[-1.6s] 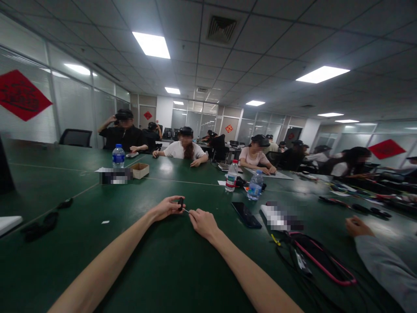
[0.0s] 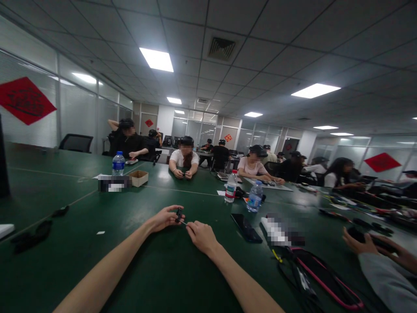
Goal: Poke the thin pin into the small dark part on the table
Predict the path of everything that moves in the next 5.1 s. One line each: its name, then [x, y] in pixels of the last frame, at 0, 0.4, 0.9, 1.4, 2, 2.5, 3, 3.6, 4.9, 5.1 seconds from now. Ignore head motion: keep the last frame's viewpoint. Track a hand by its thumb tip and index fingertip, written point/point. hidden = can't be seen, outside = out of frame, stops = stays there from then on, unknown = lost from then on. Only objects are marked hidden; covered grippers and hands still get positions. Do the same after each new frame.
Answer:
right hand: [188, 227]/[188, 227] [188, 227]/[188, 227] [188, 227]/[189, 226] [192, 224]/[192, 221] [192, 223]/[190, 217] [192, 225]/[192, 225] [188, 225]/[190, 228] stops

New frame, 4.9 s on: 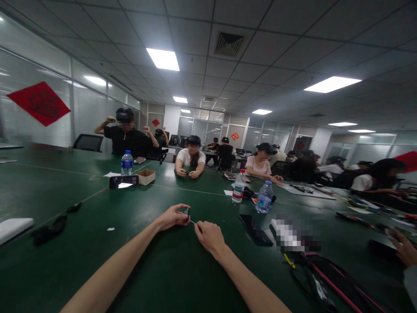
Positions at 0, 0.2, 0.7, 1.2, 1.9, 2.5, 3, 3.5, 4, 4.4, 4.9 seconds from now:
thin metal pin: [192, 222] [192, 222] [193, 222] [192, 222] [199, 215] [193, 223] [193, 223] [192, 223] [193, 221] stops

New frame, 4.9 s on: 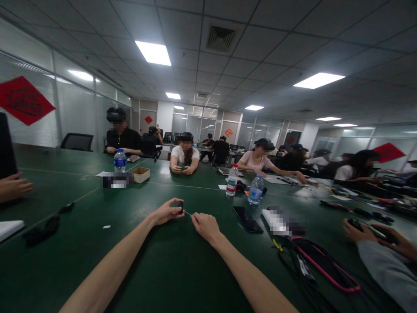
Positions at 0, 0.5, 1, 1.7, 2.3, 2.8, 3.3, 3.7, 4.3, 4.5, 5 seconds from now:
thin metal pin: [188, 214] [187, 217] [187, 215] [189, 215] [189, 216] [188, 217] [187, 215] [190, 214] [188, 218] [188, 216] [197, 209]

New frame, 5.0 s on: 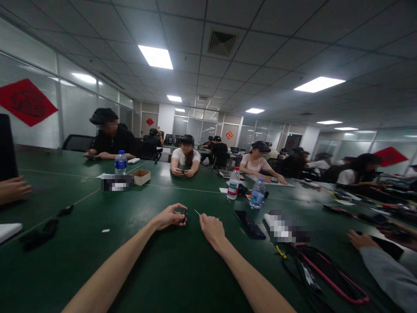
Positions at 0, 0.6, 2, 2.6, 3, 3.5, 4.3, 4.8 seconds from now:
thin metal pin: [197, 212] [192, 215] [187, 221] [187, 220] [190, 216] [188, 221] [197, 209] [186, 220]
right hand: [200, 216]/[202, 220] [196, 219]/[197, 223] [191, 224]/[194, 226] [193, 220]/[195, 223] [195, 221]/[197, 224] [192, 224]/[194, 226] [198, 215]/[198, 220] [190, 223]/[194, 226]

